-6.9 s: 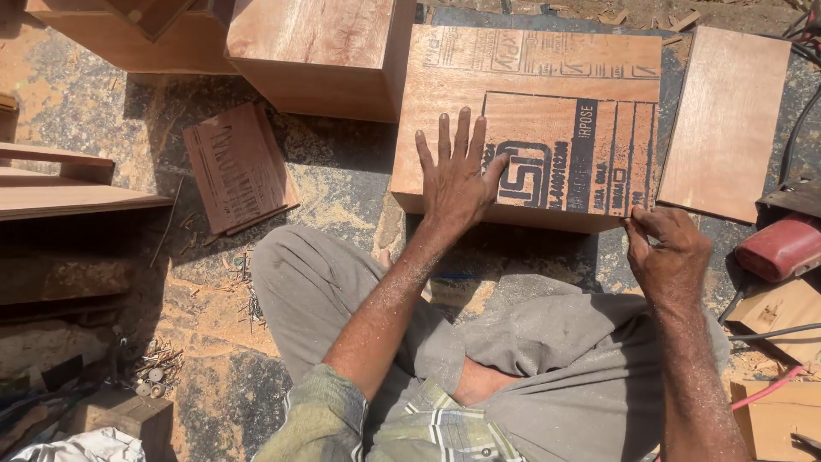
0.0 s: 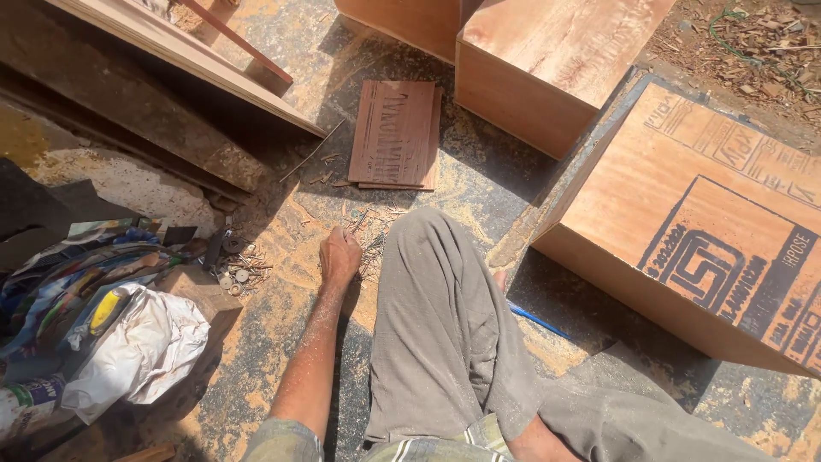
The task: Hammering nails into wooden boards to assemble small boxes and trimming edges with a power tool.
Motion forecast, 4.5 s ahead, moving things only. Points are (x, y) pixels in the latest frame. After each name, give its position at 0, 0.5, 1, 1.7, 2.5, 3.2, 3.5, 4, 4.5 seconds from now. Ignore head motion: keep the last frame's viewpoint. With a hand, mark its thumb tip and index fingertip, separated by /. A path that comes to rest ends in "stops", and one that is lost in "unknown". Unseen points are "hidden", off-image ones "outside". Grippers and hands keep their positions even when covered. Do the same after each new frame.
small bunch of nails: (353, 231) (410, 200) (752, 326) (768, 325) (769, 367) (777, 374) hidden hidden hidden
left hand: (348, 238)/(349, 243) (412, 206)/(413, 193) (758, 334)/(776, 323) (760, 332)/(778, 315) (756, 368)/(782, 356) (757, 372)/(785, 364) (748, 373)/(770, 362) (753, 367)/(770, 359) (754, 370)/(775, 358)

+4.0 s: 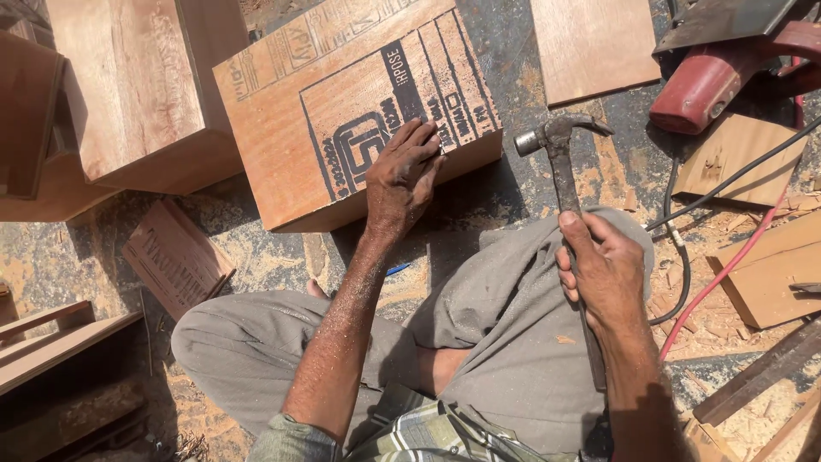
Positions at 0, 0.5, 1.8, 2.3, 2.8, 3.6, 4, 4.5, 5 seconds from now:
printed plywood panel: (357, 103) (357, 103) (357, 103) (357, 103) (357, 103) (357, 103) (357, 103) (319, 86) (320, 98)
claw hammer with dark metal handle: (570, 212) (557, 170) (554, 244) (527, 179) (450, 245) (481, 240) (485, 232) (515, 251) (495, 257)
small bunch of nails: hidden hidden hidden (424, 94) (404, 89) hidden hidden hidden hidden
left hand: (440, 159)/(439, 142) (439, 162)/(436, 141) (460, 155)/(458, 142) (467, 116)/(472, 122) (443, 111)/(451, 115) (284, 226)/(241, 204) (267, 232)/(259, 215) (257, 230)/(254, 223) (261, 232)/(263, 229)
right hand: (565, 217)/(559, 216) (548, 180)/(549, 180) (581, 200)/(577, 212) (579, 144)/(574, 164) (512, 189)/(511, 201) (508, 188)/(512, 207) (505, 187)/(508, 202) (515, 193)/(547, 195) (461, 131)/(457, 119)

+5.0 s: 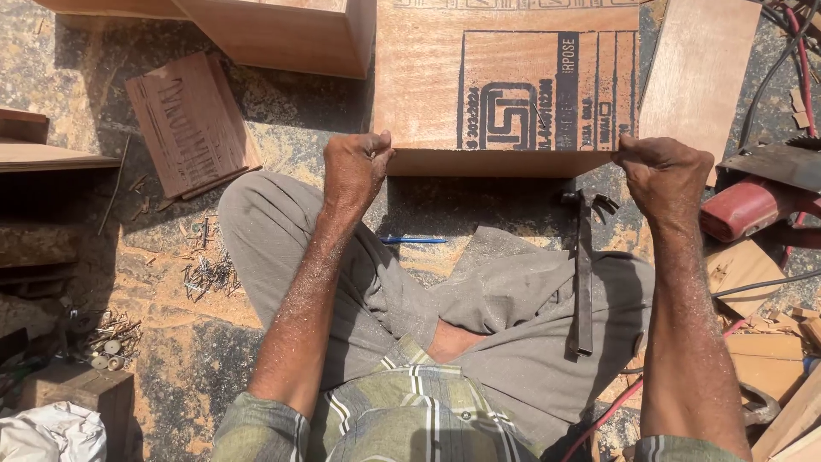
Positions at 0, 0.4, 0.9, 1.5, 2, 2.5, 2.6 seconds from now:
printed plywood panel: (508, 58) (514, 54) (518, 40) (511, 48) stops
small bunch of nails: hidden hidden hidden (539, 105) (544, 108) (530, 129) (521, 136)
left hand: (394, 143)/(392, 142) (394, 143)/(389, 132) (419, 148)/(407, 139) (550, 114)/(543, 107) (553, 115)/(548, 111) (541, 128)/(523, 136) (531, 146)/(519, 146)
right hand: (627, 150)/(629, 140) (627, 143)/(640, 131) (613, 155)/(631, 132) (581, 130)/(585, 134) (588, 125)/(594, 135) (562, 262)/(589, 257) (572, 287)/(598, 277)

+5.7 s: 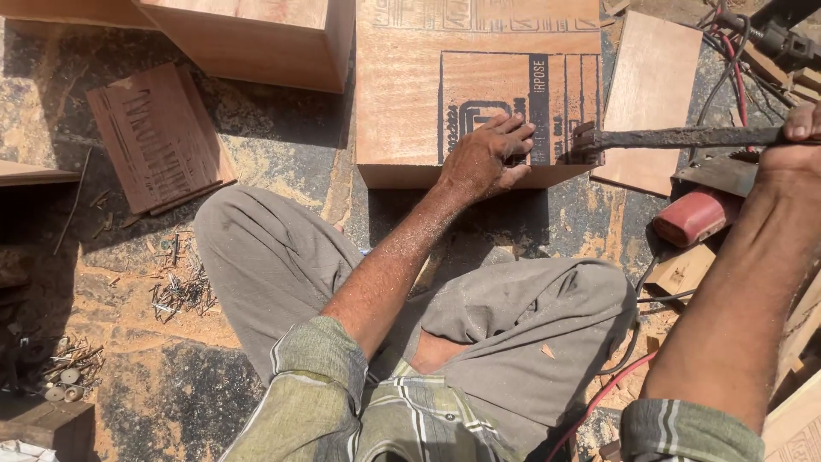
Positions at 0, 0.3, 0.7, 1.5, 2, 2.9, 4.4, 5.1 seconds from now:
printed plywood panel: (480, 74) (480, 74) (480, 74) (480, 74) (486, 77) (508, 83) (478, 82) (492, 79)
claw hammer with dark metal handle: hidden (663, 136) (615, 261) (553, 279) (537, 280) stops
left hand: (526, 173)/(528, 145) (542, 164)/(543, 117) (460, 175)/(495, 151) (437, 165)/(443, 159) (407, 239)/(409, 210) (405, 212)/(403, 163) (389, 180)/(361, 134) (376, 127)/(372, 117)

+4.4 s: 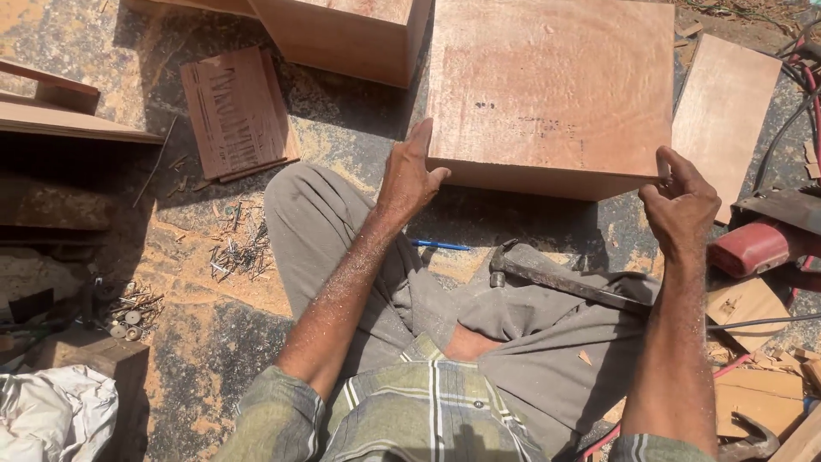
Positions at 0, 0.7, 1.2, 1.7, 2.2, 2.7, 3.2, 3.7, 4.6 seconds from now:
printed plywood panel: (549, 83) (562, 83) (565, 103) (555, 88) (595, 72) stops
claw hammer with dark metal handle: (571, 287) (571, 287) (571, 287) (571, 287) (571, 287) (571, 287) (571, 287) (802, 270) (726, 269)
small bunch of nails: hidden hidden hidden hidden hidden hidden hidden (580, 158) (620, 152)
left hand: (448, 168)/(428, 121) (442, 118)/(439, 108) (449, 110)/(442, 103) (431, 117)/(431, 106) (522, 218)/(537, 205) (526, 229)/(540, 218) (543, 237)/(551, 226) (585, 162)/(597, 155) (611, 154)/(634, 129)
right hand: (640, 185)/(663, 147) (658, 176)/(660, 171) (667, 182)/(657, 181) (655, 170)/(653, 176) (648, 203)/(647, 190) (664, 194)/(661, 202) (676, 189)/(675, 178) (632, 271)/(658, 255) (606, 322)/(615, 319)

